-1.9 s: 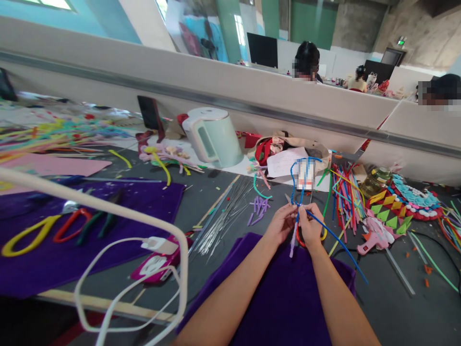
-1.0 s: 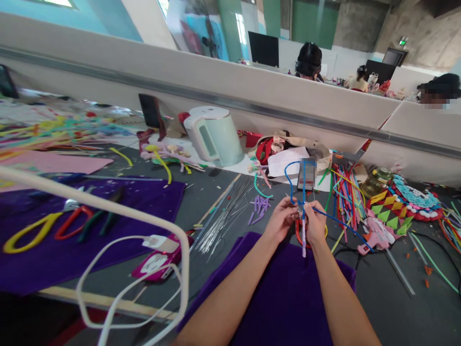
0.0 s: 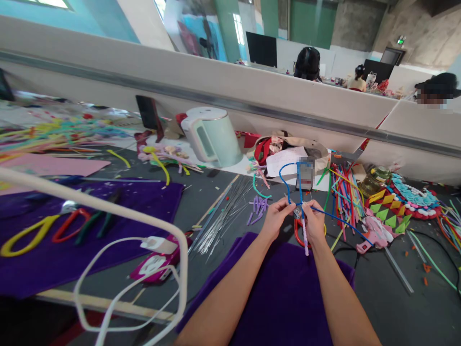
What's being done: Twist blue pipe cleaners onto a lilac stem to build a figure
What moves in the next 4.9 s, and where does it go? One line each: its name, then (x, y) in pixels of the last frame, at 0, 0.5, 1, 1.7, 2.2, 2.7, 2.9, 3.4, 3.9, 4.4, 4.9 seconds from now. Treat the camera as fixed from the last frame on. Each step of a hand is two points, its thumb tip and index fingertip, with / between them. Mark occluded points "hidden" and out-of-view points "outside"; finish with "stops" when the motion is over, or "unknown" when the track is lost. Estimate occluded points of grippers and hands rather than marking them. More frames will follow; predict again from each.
left hand: (296, 206)/(293, 212) (298, 208)/(298, 208) (299, 211)/(298, 209) (295, 205)/(295, 204) (298, 206)/(299, 204) (298, 208)/(298, 206) (298, 208)/(297, 206) (294, 206)/(293, 207) (292, 202)/(295, 198) (293, 203)/(292, 197) (293, 204)/(289, 192)

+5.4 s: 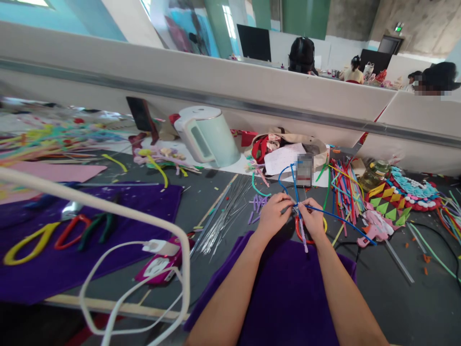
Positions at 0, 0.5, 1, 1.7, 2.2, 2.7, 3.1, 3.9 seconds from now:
blue pipe cleaner figure with lilac stem: (297, 202) (296, 205) (293, 209) (290, 212) (302, 200) (296, 203) stops
left hand: (291, 207)/(297, 207) (293, 212)/(296, 214) (292, 214)/(294, 218) (291, 216)/(290, 221) (293, 202)/(295, 200) (295, 206)/(294, 204) (294, 206)/(294, 204) (296, 209)/(294, 210)
right hand: (300, 204)/(301, 209) (301, 207)/(303, 213) (299, 211)/(301, 217) (296, 215)/(297, 220) (305, 201)/(306, 204) (301, 204)/(301, 205) (301, 204)/(302, 207) (299, 208)/(301, 210)

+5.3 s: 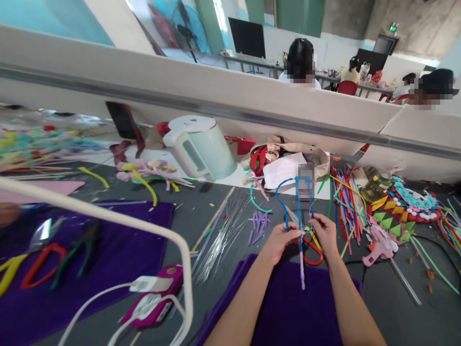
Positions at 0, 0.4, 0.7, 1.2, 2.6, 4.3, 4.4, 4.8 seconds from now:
blue pipe cleaner figure with lilac stem: (300, 223) (300, 222) (306, 228) (307, 226) (299, 226) (310, 227) (310, 227) (297, 225)
right hand: (313, 221)/(310, 217) (312, 221)/(309, 218) (318, 218)/(322, 204) (320, 215)/(317, 211) (316, 217)/(314, 217) (323, 214)/(318, 211) (324, 214)/(319, 212) (311, 232)/(304, 232)

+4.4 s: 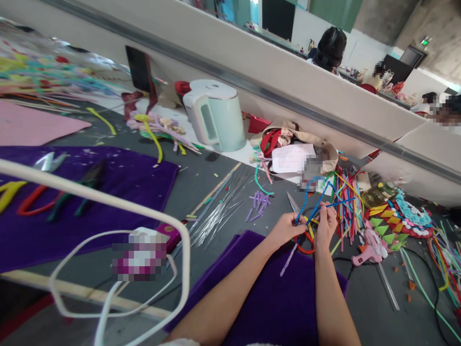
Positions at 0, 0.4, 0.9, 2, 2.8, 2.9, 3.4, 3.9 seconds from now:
blue pipe cleaner figure with lilac stem: (310, 218) (298, 213) (286, 206) (298, 207) (298, 208) (297, 207) (296, 209) (302, 210)
left hand: (307, 228)/(304, 227) (300, 216)/(295, 217) (287, 202)/(283, 204) (296, 205)/(301, 208) (300, 211)/(300, 211) (300, 211)/(299, 210) (300, 212)/(297, 211) (304, 218)/(302, 215)
right hand: (326, 208)/(320, 205) (312, 222)/(305, 221) (323, 213)/(316, 215) (308, 210)/(307, 212) (306, 211)/(305, 211) (305, 212)/(304, 211) (304, 215)/(303, 216) (308, 216)/(308, 217)

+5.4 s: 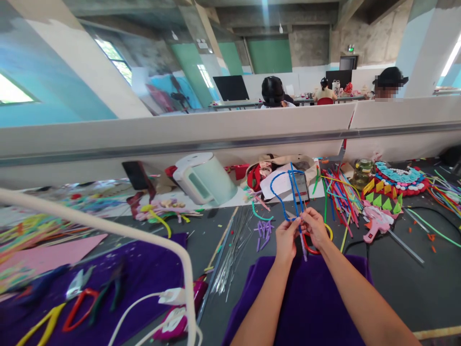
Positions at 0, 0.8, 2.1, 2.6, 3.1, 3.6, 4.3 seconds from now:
blue pipe cleaner figure with lilac stem: (299, 212) (299, 213) (297, 213) (297, 214) (298, 213) (299, 213) (289, 214)
left hand: (302, 219)/(299, 219) (302, 221)/(301, 226) (300, 220)/(300, 220) (301, 219)/(301, 218) (302, 220)/(302, 218) (303, 221)/(303, 220) (292, 217)/(291, 217)
right hand: (303, 214)/(305, 217) (305, 217)/(305, 216) (304, 215)/(305, 218) (308, 213)/(309, 207) (304, 216)/(305, 205) (303, 216)/(306, 214) (302, 216)/(304, 218)

